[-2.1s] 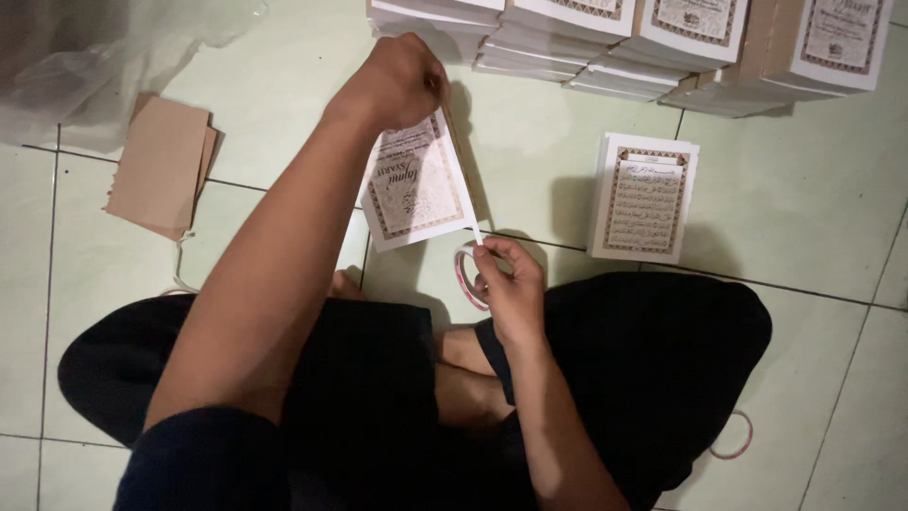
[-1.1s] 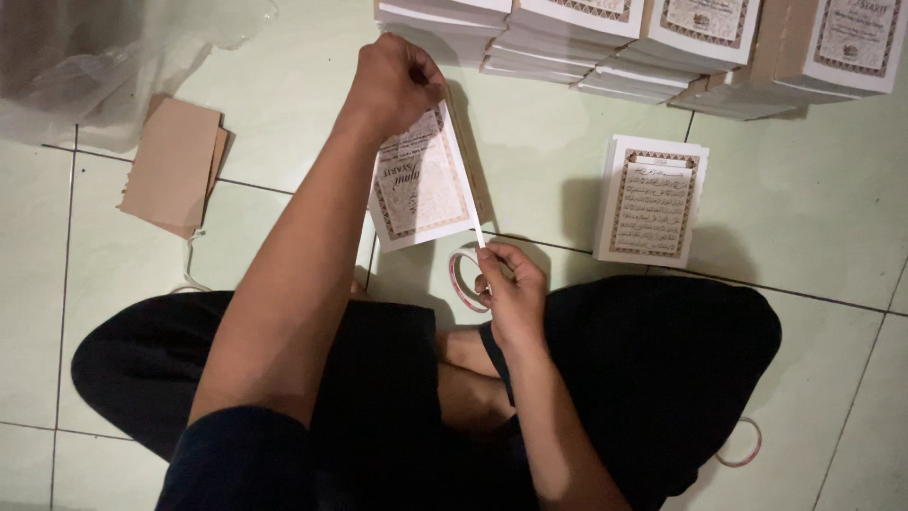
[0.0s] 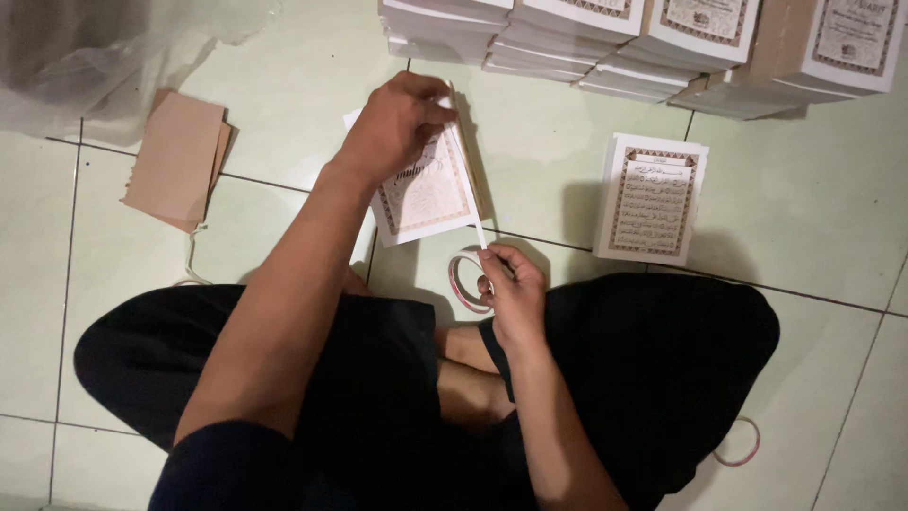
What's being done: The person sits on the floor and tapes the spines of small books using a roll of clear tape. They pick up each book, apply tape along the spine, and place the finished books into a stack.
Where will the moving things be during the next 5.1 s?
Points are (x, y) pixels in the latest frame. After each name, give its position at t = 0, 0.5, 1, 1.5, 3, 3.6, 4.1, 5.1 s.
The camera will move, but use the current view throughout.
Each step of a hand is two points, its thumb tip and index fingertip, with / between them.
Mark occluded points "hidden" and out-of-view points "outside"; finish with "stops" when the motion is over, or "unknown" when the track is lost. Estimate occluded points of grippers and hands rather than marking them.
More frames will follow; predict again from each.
roll of tape: (472, 281) (482, 290) (475, 282) (469, 276) (470, 273) (480, 267) (483, 256) (471, 257)
left hand: (433, 131)/(458, 127) (400, 134)/(432, 144) (428, 85)/(464, 67) (439, 93)/(465, 62) (430, 84)/(448, 63) (443, 90)/(451, 80) (435, 91)/(453, 90) (452, 149)/(451, 106)
right hand: (484, 261)/(486, 259) (489, 270)/(493, 267) (486, 261)/(488, 260) (480, 258)/(483, 256) (480, 254)/(483, 253) (484, 238)/(485, 248) stops

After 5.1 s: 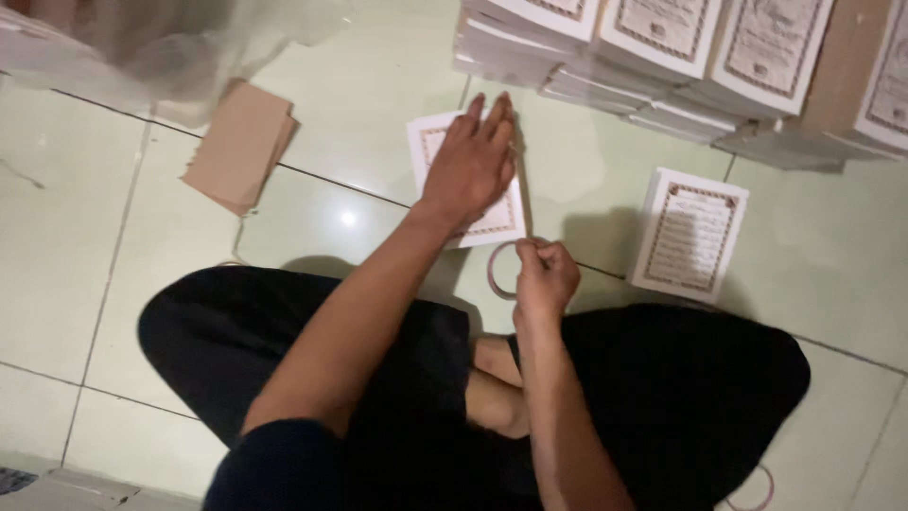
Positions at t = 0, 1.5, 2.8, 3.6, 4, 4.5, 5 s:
roll of tape: (511, 270) (566, 333) (582, 341) (588, 346) (542, 327) (524, 286) (506, 266)
small white book with ornate border: (690, 236) (690, 236) (658, 242) (468, 178) stops
left hand: (509, 165)/(514, 125) (525, 258)/(538, 137) (784, 242)/(781, 237) (607, 348)/(600, 349) (563, 321)/(566, 312) (513, 242)/(527, 240) (515, 165)/(527, 164)
right hand: (525, 253)/(534, 273) (581, 334)/(597, 343) (573, 347)/(581, 350) (570, 347)/(573, 330) (556, 320)/(555, 312) (526, 262)/(524, 265) (533, 242)/(551, 220)

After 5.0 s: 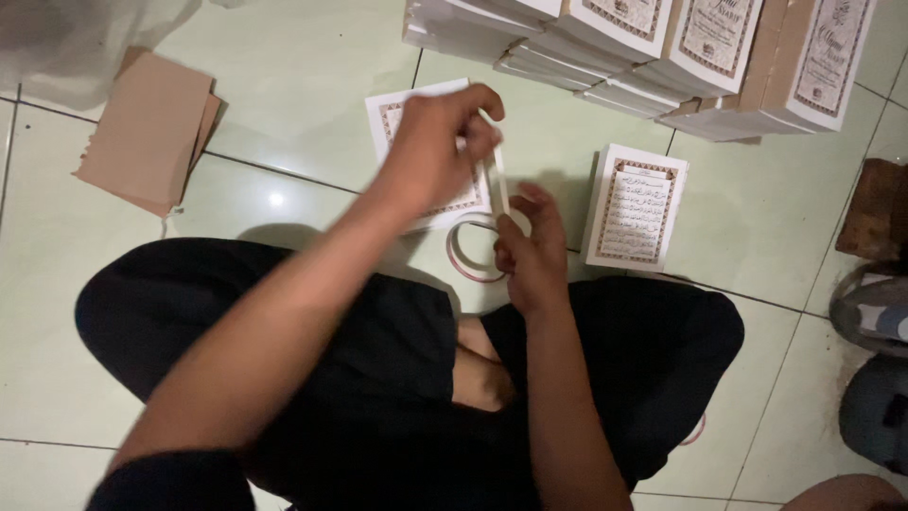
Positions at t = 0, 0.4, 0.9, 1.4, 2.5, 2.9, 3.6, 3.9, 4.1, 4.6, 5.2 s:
roll of tape: (478, 248) (482, 256) (466, 252) (478, 255) (473, 259) (472, 261) (468, 256) (470, 251) (475, 246) (474, 247) (506, 291)
left hand: (488, 144)/(503, 143) (448, 85)/(471, 80) (464, 88)/(476, 90) (457, 82)/(471, 60) (456, 94)/(467, 36) (458, 91)/(465, 30) (456, 90)/(469, 92) (452, 107)/(458, 106) (481, 134)/(472, 90) (491, 215)/(475, 89) (493, 213)/(487, 97)
right hand: (505, 223)/(521, 198) (493, 232)/(491, 238) (487, 233)/(485, 238) (496, 239)/(497, 243) (495, 241)/(494, 245) (495, 242)/(494, 244) (492, 225)/(486, 236) (489, 224)/(485, 235) (491, 228)/(490, 241) (487, 227)/(493, 240) (523, 278)/(530, 287)

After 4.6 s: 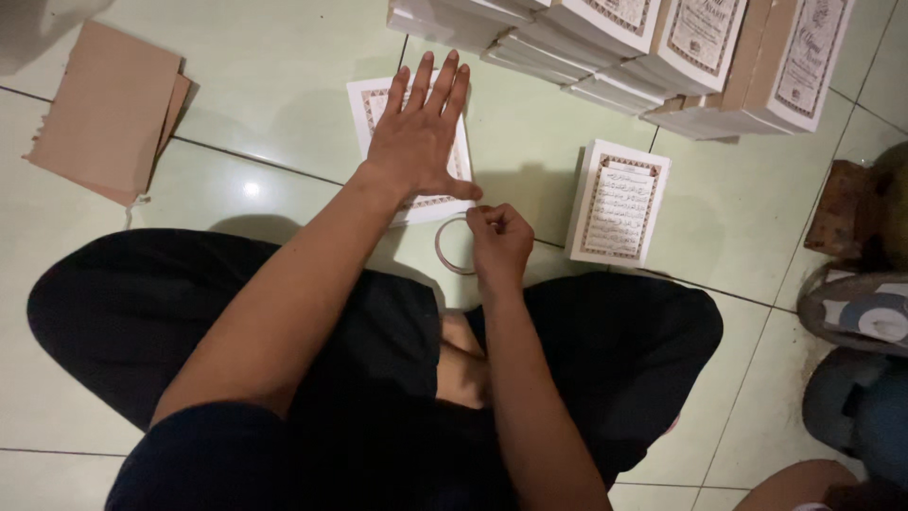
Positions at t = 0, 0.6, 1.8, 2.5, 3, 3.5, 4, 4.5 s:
roll of tape: (463, 243) (494, 287) (532, 317) (535, 307) (525, 299) (477, 247) (488, 230) (479, 259)
small white book with ornate border: (620, 203) (620, 203) (572, 185) (417, 149) stops
left hand: (481, 209)/(467, 80) (483, 207)/(478, 88) (740, 206)/(737, 194) (646, 314)/(641, 304) (521, 297)/(532, 283) (490, 176)/(503, 178) (457, 85)/(469, 86) (454, 85)/(458, 85)
right hand: (476, 222)/(482, 235) (512, 274)/(519, 283) (549, 309)/(551, 313) (529, 308)/(536, 294) (507, 293)/(508, 287) (500, 220)/(520, 198) (491, 213)/(486, 216) (487, 234)/(482, 240)

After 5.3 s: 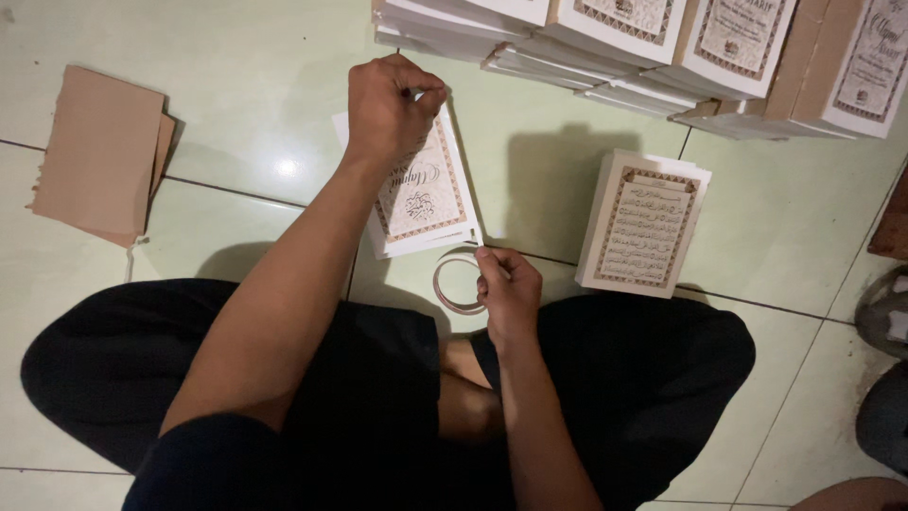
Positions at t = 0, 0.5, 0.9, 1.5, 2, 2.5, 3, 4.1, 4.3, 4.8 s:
roll of tape: (463, 281) (460, 279) (458, 279) (462, 284) (477, 274) (493, 290) (505, 320) (491, 324) stops
left hand: (443, 98)/(450, 92) (442, 97)/(448, 94) (443, 97)/(442, 94) (476, 228)/(466, 144) (474, 229)/(465, 170) (471, 248)/(471, 181) (454, 252)/(473, 226) (784, 258)/(797, 241) outside (676, 491)/(700, 428)
right hand: (483, 259)/(480, 271) (482, 254)/(484, 267) (481, 250)/(480, 265) (479, 245)/(484, 239) (476, 242)/(478, 242) (490, 269)/(494, 266) (531, 303)/(530, 300) (504, 302)/(502, 297) (500, 295)/(496, 289) (512, 296)/(509, 293)

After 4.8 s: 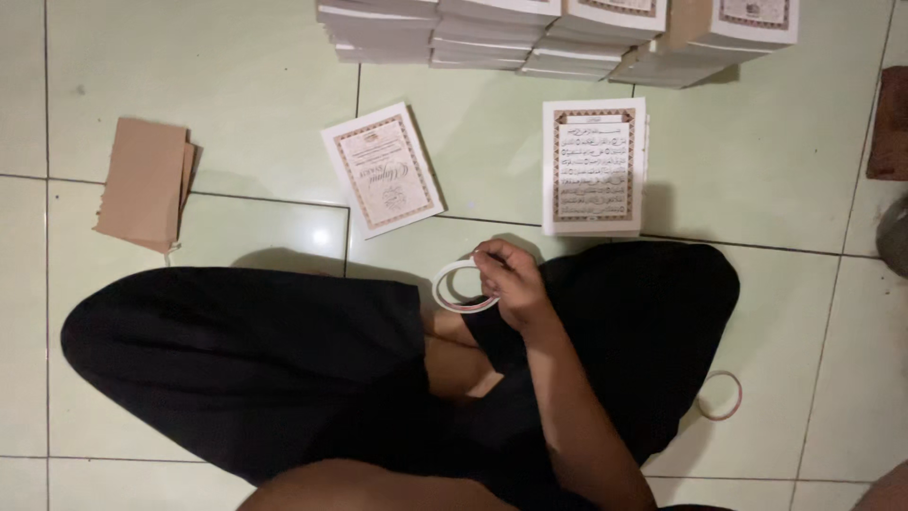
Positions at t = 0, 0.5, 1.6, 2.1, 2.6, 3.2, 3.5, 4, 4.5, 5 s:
roll of tape: (465, 285) (459, 268) (416, 235) (425, 231) (428, 259) stops
left hand: (528, 312)/(557, 269) (441, 242)/(469, 203) (425, 207)/(433, 186) (412, 151)/(419, 147) (403, 120)/(403, 111) (404, 118)/(408, 113) (402, 117)/(408, 112) (403, 116)/(406, 112) (399, 112)/(402, 119) (393, 109)/(401, 116)
right hand: (477, 260)/(475, 258) (470, 251)/(470, 246) (414, 206)/(424, 186) (434, 208)/(438, 208) (445, 229)/(443, 235) stops

